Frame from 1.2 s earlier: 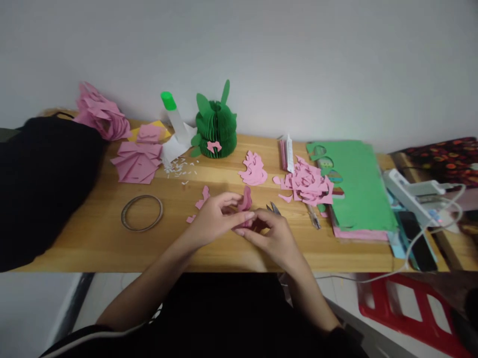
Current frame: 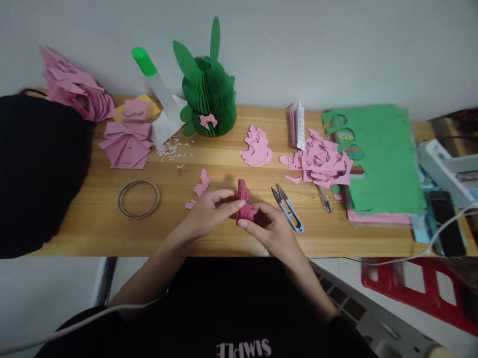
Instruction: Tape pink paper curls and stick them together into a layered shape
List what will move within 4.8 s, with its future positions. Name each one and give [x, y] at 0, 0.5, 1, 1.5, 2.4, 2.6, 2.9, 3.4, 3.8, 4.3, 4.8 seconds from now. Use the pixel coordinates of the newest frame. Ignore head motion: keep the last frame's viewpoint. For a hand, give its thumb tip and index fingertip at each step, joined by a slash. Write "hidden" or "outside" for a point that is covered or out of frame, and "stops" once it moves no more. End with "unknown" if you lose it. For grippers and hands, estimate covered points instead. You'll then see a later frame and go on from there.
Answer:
layered pink paper curl stack: [243, 203] [250, 204] [254, 205] [254, 206] [256, 209] [258, 209] [247, 210] [242, 206] [240, 205] [232, 210] [236, 208]
thin roll of double-sided tape: [139, 199] [139, 199] [139, 199] [139, 199] [139, 199] [139, 199] [139, 199] [139, 199] [139, 199] [168, 208] [223, 283]
left hand: [249, 204]/[247, 205] [250, 219]/[255, 205] [253, 223]/[257, 208] [247, 220]/[252, 207] [250, 214]/[250, 204] [248, 213]/[250, 203] [244, 207]/[244, 192] [187, 209]/[190, 207] [187, 209]/[192, 209] [160, 228]/[166, 226] [209, 306]/[225, 281]
right hand: [238, 223]/[242, 217] [245, 227]/[253, 230] [251, 232]/[254, 228] [260, 230]/[257, 225] [256, 234]/[254, 228] [260, 229]/[257, 231] [251, 222]/[248, 232] [246, 214]/[249, 225] [238, 210]/[245, 216] [234, 222]/[236, 217] [237, 273]/[219, 263]

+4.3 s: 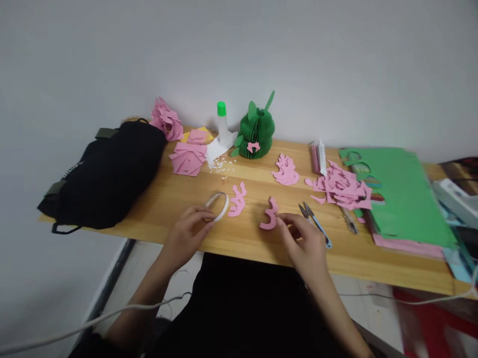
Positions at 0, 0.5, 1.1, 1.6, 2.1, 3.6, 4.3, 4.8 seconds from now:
thin roll of double-sided tape: [217, 207] [275, 266] [277, 284] [277, 277] [280, 253] [284, 247] [207, 201] [199, 201]
blue-handled thread snips: [315, 224] [315, 224] [315, 224] [315, 224] [334, 219] [322, 244] [312, 233] [296, 220]
small white piece of tape: hidden hidden hidden hidden hidden [292, 229] [281, 216] [273, 208]
left hand: [213, 220]/[214, 221] [264, 280]/[280, 256] [276, 299]/[281, 290] [286, 276]/[275, 249] [288, 251]/[279, 231] [295, 248]/[294, 230] [218, 210]/[222, 195] [275, 212]/[270, 209]
right hand: [276, 221]/[274, 219] [288, 254]/[276, 241] [285, 263]/[275, 253] [320, 239]/[320, 223] [338, 231]/[329, 235] [316, 250]/[314, 258] [309, 238]/[302, 238] [302, 221]/[285, 230]

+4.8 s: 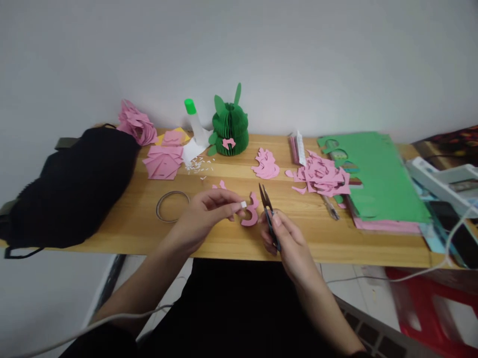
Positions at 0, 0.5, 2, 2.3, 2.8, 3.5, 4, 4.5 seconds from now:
blue-handled thread snips: [269, 214] [269, 223] [270, 226] [270, 230] [274, 237] [274, 232] [275, 234] [276, 236]
small white piece of tape: [243, 204] [258, 206] [259, 210] [255, 211] [254, 217] [252, 217] [251, 218] hidden
left hand: [245, 208]/[241, 205] [260, 210]/[253, 199] [262, 214]/[255, 202] [259, 216]/[252, 204] [245, 210]/[243, 204] [249, 214]/[250, 217] [248, 215]/[256, 218] [246, 216]/[250, 225]
right hand: [273, 214]/[260, 225] [276, 232]/[267, 246] [277, 235]/[268, 252] [271, 241]/[262, 246] [270, 248]/[269, 241] [275, 242]/[271, 232] [278, 239]/[275, 233] [276, 241]/[274, 236]

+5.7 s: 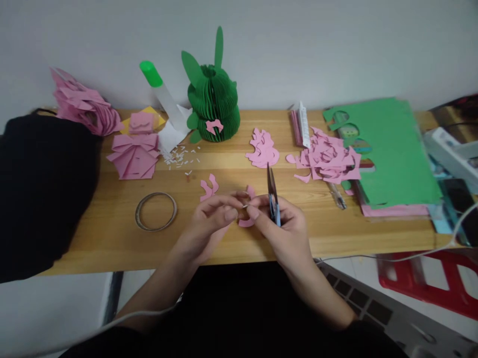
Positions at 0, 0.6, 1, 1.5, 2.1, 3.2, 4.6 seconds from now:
blue-handled thread snips: [273, 199] [275, 188] [265, 186] [264, 186] [261, 187] [278, 183] [267, 206]
small white piece of tape: [245, 206] hidden hidden hidden hidden hidden [250, 189]
left hand: [239, 215]/[240, 212] [239, 199]/[243, 196] [245, 200]/[246, 199] [245, 198]/[245, 198] [244, 200]/[248, 189] [239, 193]/[243, 187] [252, 194]/[242, 186]
right hand: [246, 209]/[247, 211] [257, 191]/[259, 198] [250, 189]/[253, 199] [249, 188]/[252, 200] [252, 193]/[253, 201] [262, 186]/[263, 194] [275, 205]/[259, 224]

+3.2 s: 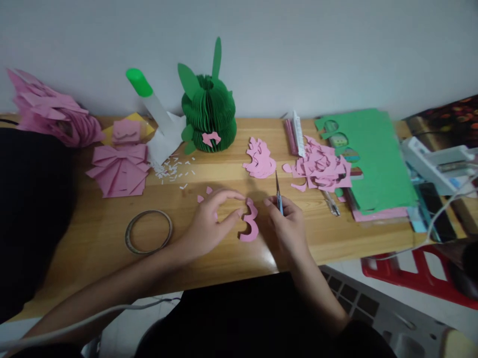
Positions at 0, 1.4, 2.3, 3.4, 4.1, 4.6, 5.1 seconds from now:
layered pink paper curl stack: [250, 220] [253, 234] stops
blue-handled thread snips: [279, 196] [273, 226] [288, 215] [289, 211] [272, 231] stops
small white piece of tape: hidden [256, 210] [262, 217] [263, 223] [259, 212] stops
left hand: [241, 209]/[244, 202] [258, 215]/[246, 206] [262, 220]/[254, 213] [259, 224]/[261, 230] [256, 217]/[258, 219] stops
right hand: [263, 199]/[263, 207] [283, 227]/[264, 242] [264, 221]/[266, 217] [261, 226]/[267, 227] [282, 238]/[271, 256] [279, 238]/[272, 256] [278, 237]/[271, 257]

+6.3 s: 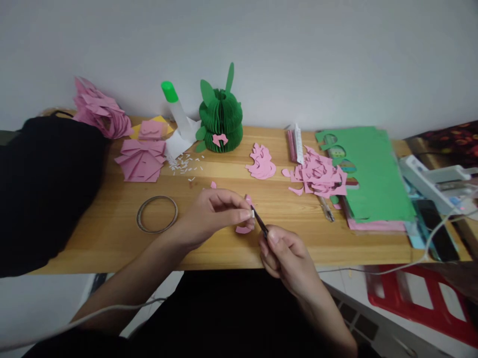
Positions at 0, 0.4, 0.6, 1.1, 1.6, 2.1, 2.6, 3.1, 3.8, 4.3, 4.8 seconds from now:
layered pink paper curl stack: [246, 220] [246, 220] [246, 220] [246, 220] [246, 220] [246, 220] [247, 211] [246, 212] [246, 217] [246, 216] [246, 209]
blue-handled thread snips: [261, 224] [268, 235] [270, 238] [270, 242] [270, 247] [264, 212] [266, 210] [258, 209] [257, 209] [257, 209] [270, 212]
left hand: [256, 216]/[249, 218] [245, 207]/[247, 199] [248, 221]/[254, 217] [251, 223]/[254, 230] [244, 217]/[249, 209] [249, 221]/[248, 208] [241, 214]/[244, 210] [242, 229]/[244, 228] [242, 232]/[245, 228] [247, 238]/[246, 225] [240, 222]/[246, 223]
right hand: [270, 231]/[267, 256] [265, 244]/[273, 258] [264, 248]/[280, 261] [264, 251]/[274, 258] [264, 260]/[274, 261] [250, 220]/[253, 222] [252, 217]/[254, 222] [251, 216]/[248, 219] [249, 215]/[249, 220] [248, 214]/[250, 218] [255, 218]/[255, 221]

